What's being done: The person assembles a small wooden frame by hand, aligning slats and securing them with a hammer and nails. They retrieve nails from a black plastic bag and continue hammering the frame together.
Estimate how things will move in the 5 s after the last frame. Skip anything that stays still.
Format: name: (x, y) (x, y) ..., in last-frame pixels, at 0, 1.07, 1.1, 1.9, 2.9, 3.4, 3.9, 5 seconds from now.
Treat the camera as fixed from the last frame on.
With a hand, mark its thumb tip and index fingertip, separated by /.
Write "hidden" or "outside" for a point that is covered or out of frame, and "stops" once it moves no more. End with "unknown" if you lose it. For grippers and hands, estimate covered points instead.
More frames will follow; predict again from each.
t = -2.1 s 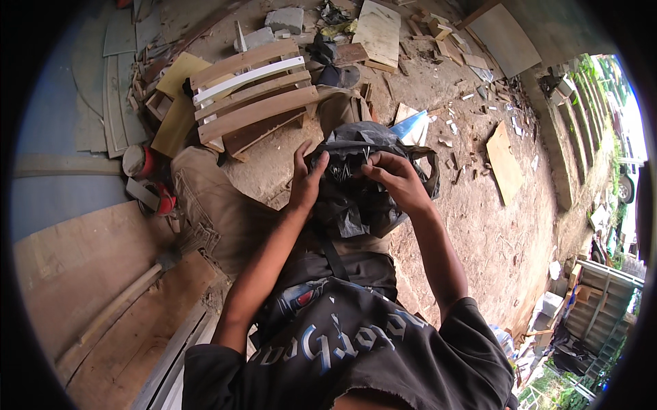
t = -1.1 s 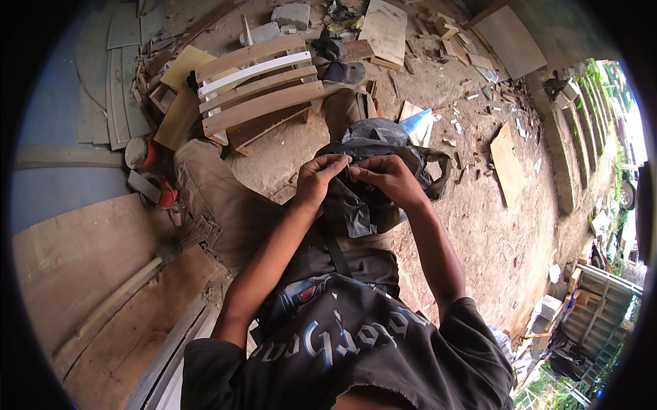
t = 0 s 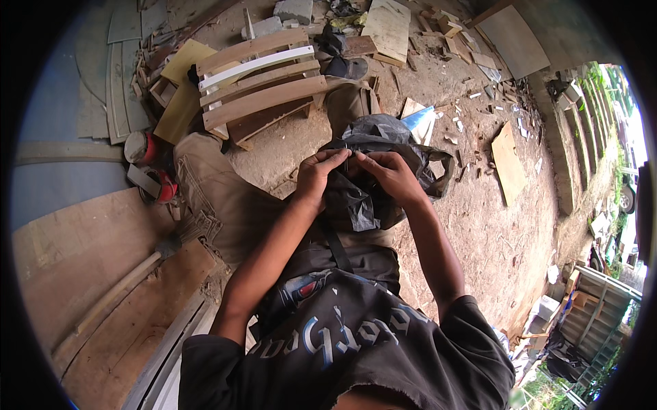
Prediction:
black plastic bag: (372, 184) (370, 175) (369, 175) (364, 175) (364, 182) (369, 182) (374, 178) (436, 116)
metal nail: hidden hidden hidden hidden (377, 159) (375, 163) (353, 162) hidden
left hand: (344, 152)/(349, 153) (327, 145)/(333, 148) (327, 145)/(333, 148) (316, 146)/(326, 148) (318, 145)/(326, 148) (337, 151)/(346, 154) (343, 153)/(352, 156) (298, 88)/(306, 90)
right hand: (357, 162)/(352, 170) (376, 182)/(371, 166) (376, 184)/(370, 167) (365, 182)/(366, 165) (387, 169)/(381, 173) (383, 171)/(376, 177) (363, 174)/(363, 173) (469, 79)/(469, 73)

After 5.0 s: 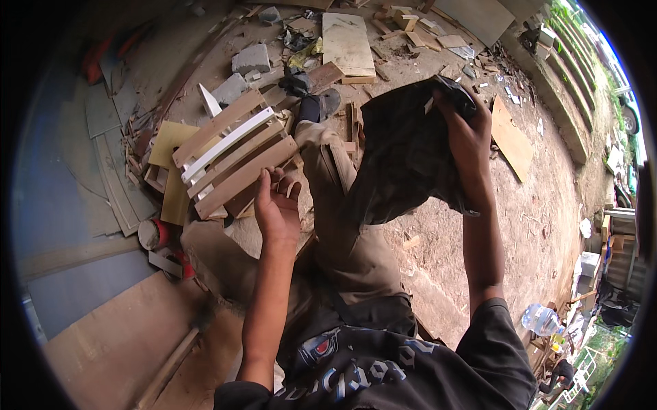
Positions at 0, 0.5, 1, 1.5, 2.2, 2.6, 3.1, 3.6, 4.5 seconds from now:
black plastic bag: (411, 149) (394, 106) (374, 112) stops
claw hammer with wooden handle: hidden (391, 197) (391, 197) (395, 206) (390, 171) (372, 138) (320, 164) (318, 161) (286, 125)
metal nail: hidden hidden (292, 125) (331, 117) (327, 119) (260, 149) (269, 131) (275, 122) (280, 123)
left hand: (263, 172)/(272, 170) (286, 156)/(286, 157) (293, 130)/(292, 120) (336, 120)/(332, 111) (329, 120)/(328, 118) (262, 149)/(262, 144) (272, 133)/(269, 131) (277, 124)/(275, 123) (281, 124)/(278, 122)
right hand: (430, 100)/(429, 90) (391, 87)/(393, 84) (379, 151)/(386, 145) (376, 209)/(378, 206) (382, 175)/(387, 175) (365, 150)/(361, 141) (320, 171)/(316, 180) (318, 172)/(315, 183) (296, 142)/(299, 137)

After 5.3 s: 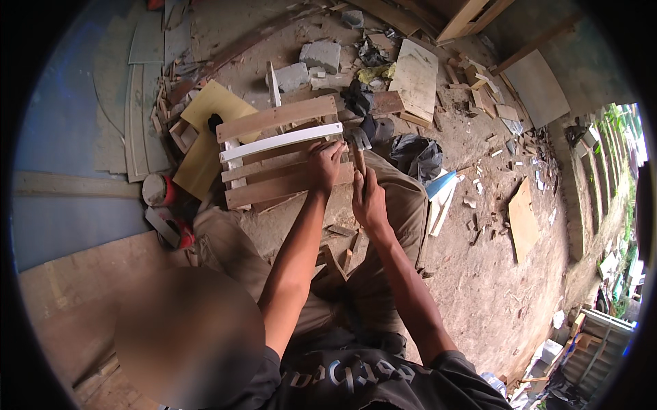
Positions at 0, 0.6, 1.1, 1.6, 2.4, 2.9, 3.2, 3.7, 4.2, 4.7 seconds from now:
claw hammer with wooden handle: (360, 164) (371, 166) (378, 182) (369, 180) (365, 159) (367, 163) (368, 163) (366, 162) stops
left hand: (343, 145)/(342, 142) (343, 150)/(339, 138) (331, 154)/(330, 140) (332, 155)/(331, 140) (336, 155)/(332, 141) stops
right hand: (356, 173)/(360, 171) (364, 180)/(366, 180) (370, 194)/(369, 194) (363, 194)/(363, 190) (364, 173)/(364, 173) (367, 177)/(363, 181) (367, 178)/(363, 181) (363, 177)/(360, 181) stops

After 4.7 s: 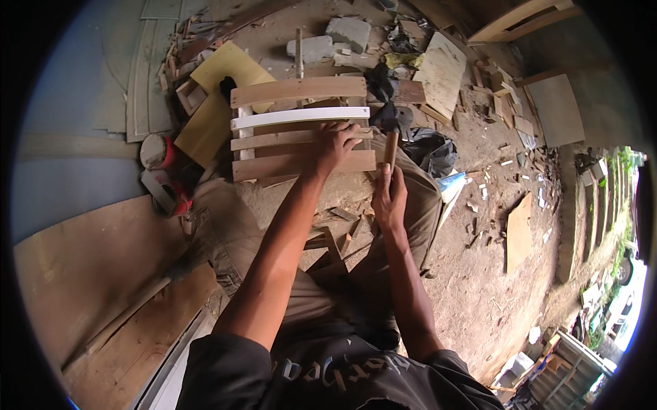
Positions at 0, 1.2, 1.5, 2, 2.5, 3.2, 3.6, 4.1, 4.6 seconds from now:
claw hammer with wooden handle: (391, 151) (390, 151) (397, 150) (377, 154) (392, 154) (395, 160) (393, 154) (387, 157) (383, 157)
right hand: (386, 168)/(380, 170) (388, 169)/(383, 177) (395, 168)/(387, 176) (379, 174)/(379, 172) (389, 178)/(382, 175) (389, 183)/(381, 181) (388, 178)/(377, 186) (388, 179)/(379, 185) (384, 179)/(375, 189)

